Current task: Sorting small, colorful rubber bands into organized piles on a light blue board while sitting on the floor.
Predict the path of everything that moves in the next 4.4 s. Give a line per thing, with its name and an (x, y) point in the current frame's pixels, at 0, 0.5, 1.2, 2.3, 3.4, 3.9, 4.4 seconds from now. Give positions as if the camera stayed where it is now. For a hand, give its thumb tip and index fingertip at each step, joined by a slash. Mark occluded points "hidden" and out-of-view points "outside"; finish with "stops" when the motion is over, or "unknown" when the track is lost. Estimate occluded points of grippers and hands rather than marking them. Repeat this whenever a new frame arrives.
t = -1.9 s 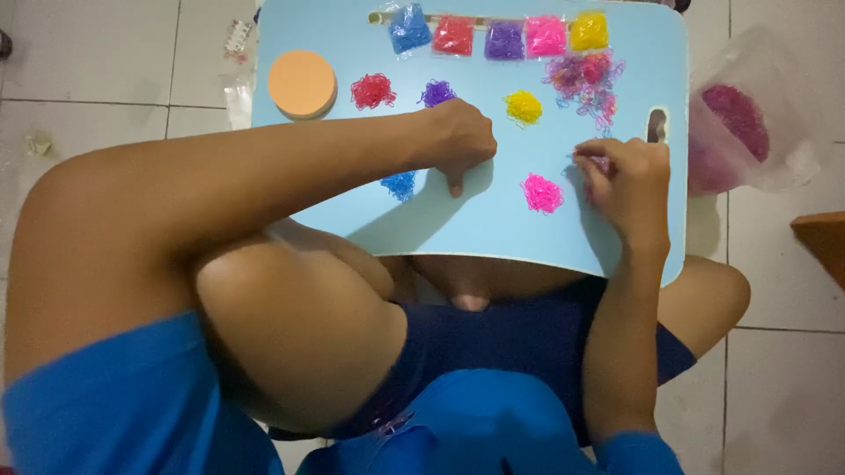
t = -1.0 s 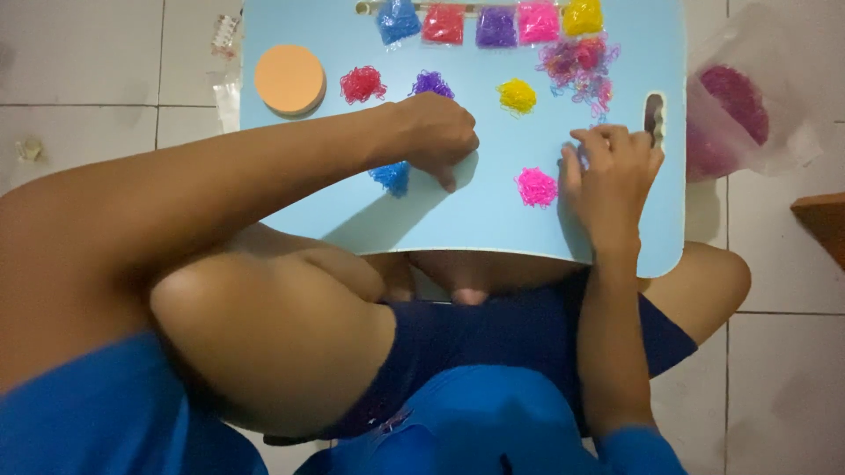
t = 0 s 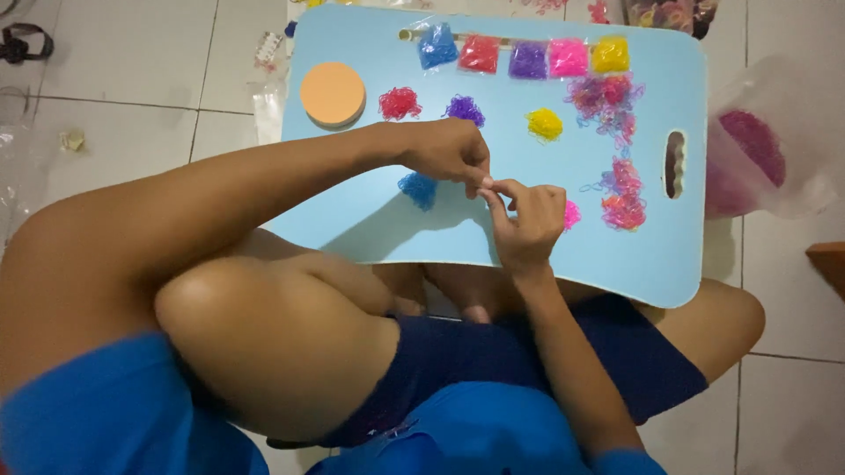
small blue rubber band: (485, 186) (447, 159) hidden hidden hidden hidden hidden
small blue rubber band: hidden hidden hidden hidden hidden (622, 147) (506, 172)
left hand: (487, 183)/(479, 190) (433, 155)/(437, 153) (417, 211)/(453, 171) (400, 199)/(438, 194) (394, 208)/(440, 197) (420, 219)/(443, 189) (493, 170)/(492, 171)
right hand: (478, 182)/(492, 185) (476, 182)/(488, 176) (656, 160)/(656, 149) (658, 179)/(656, 168) (625, 163)/(631, 156) (624, 151)/(625, 141) (518, 173)/(518, 165)

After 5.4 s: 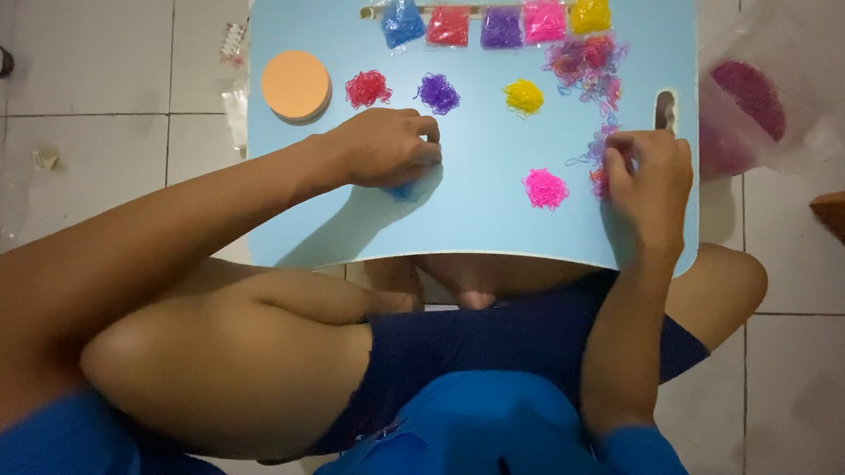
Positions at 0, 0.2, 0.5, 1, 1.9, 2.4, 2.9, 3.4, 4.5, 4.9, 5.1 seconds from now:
right hand: (610, 154)/(610, 146) (625, 138)/(624, 131) (615, 137)/(603, 128) (645, 137)/(621, 125) (623, 139)/(634, 124) (570, 151)/(589, 134) (588, 123)/(592, 114) (590, 89)/(592, 78) (598, 112)/(601, 92) (591, 110)/(592, 103) (581, 102)/(581, 97)

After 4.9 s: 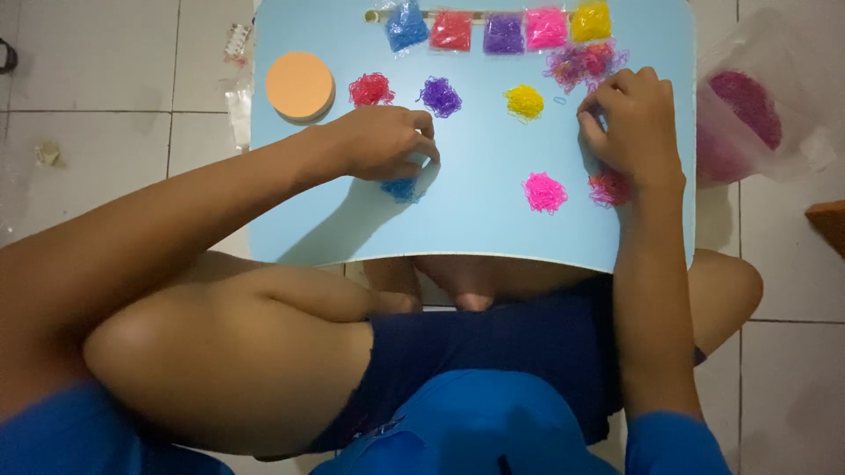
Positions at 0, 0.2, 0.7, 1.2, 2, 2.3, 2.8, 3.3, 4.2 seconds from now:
small purple rubber band: hidden (569, 103) (500, 140) (477, 110) hidden hidden hidden hidden hidden
left hand: (409, 166)/(431, 161) (417, 154)/(429, 149) (491, 143)/(493, 146) (469, 104)/(473, 102) (443, 119)/(455, 72) (438, 107)/(451, 90) stops
right hand: (586, 113)/(588, 106) (577, 105)/(577, 100) (504, 131)/(505, 132) (506, 128)/(515, 119) (613, 101)/(606, 85) (576, 102)/(569, 93) (593, 100)/(586, 95) (578, 101)/(566, 90) (582, 97)/(583, 91)

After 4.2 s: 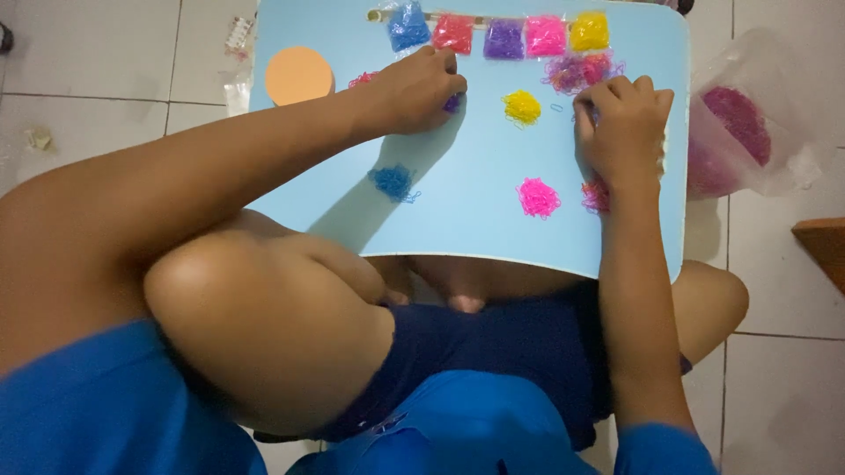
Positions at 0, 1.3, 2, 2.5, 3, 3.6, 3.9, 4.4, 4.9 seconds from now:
right hand: (583, 101)/(585, 95) (596, 94)/(601, 88) (584, 114)/(588, 103) (590, 106)/(588, 94) (589, 114)/(591, 103) (587, 118)/(586, 111) stops

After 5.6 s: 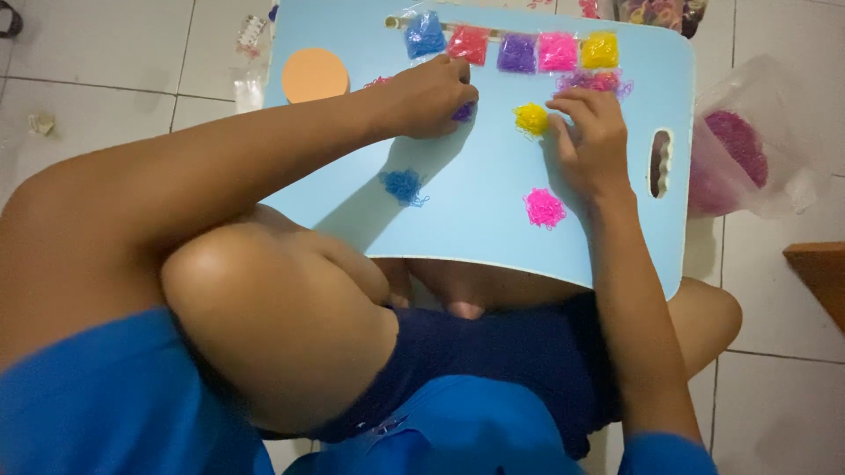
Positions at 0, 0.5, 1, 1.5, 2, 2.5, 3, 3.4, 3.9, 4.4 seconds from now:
left hand: (451, 115)/(470, 100) (450, 116)/(469, 101) (451, 112)/(468, 100) (436, 124)/(467, 103) (428, 127)/(465, 103) stops
right hand: (554, 125)/(550, 106) (567, 129)/(563, 114) (557, 127)/(554, 108) (526, 141)/(527, 102) (626, 105)/(620, 91) (616, 118)/(617, 112) (622, 118)/(625, 114) (623, 117)/(625, 112) (594, 137)/(590, 124) (590, 127)/(589, 124)

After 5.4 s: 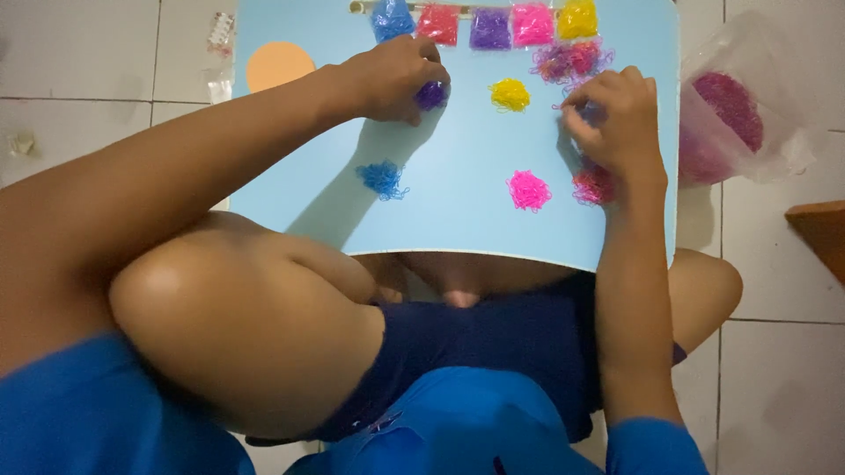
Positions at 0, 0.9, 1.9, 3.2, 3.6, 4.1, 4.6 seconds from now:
small pink rubber band: (560, 107) (536, 173) hidden hidden hidden hidden hidden
small translucent rubber band: hidden hidden hidden (530, 141) (497, 166) (462, 148) (397, 147)
left hand: (407, 116)/(443, 88) (410, 117)/(444, 87) (407, 98)/(435, 80) (456, 166)/(463, 134) (495, 169)/(496, 165) (449, 152)/(459, 148) (387, 146)/(396, 145)
right hand: (568, 109)/(571, 105) (546, 181)/(537, 170) (557, 171)/(559, 161) (539, 132)/(541, 141) (497, 151)/(502, 163) (518, 146)/(522, 146) (539, 131)/(539, 135)

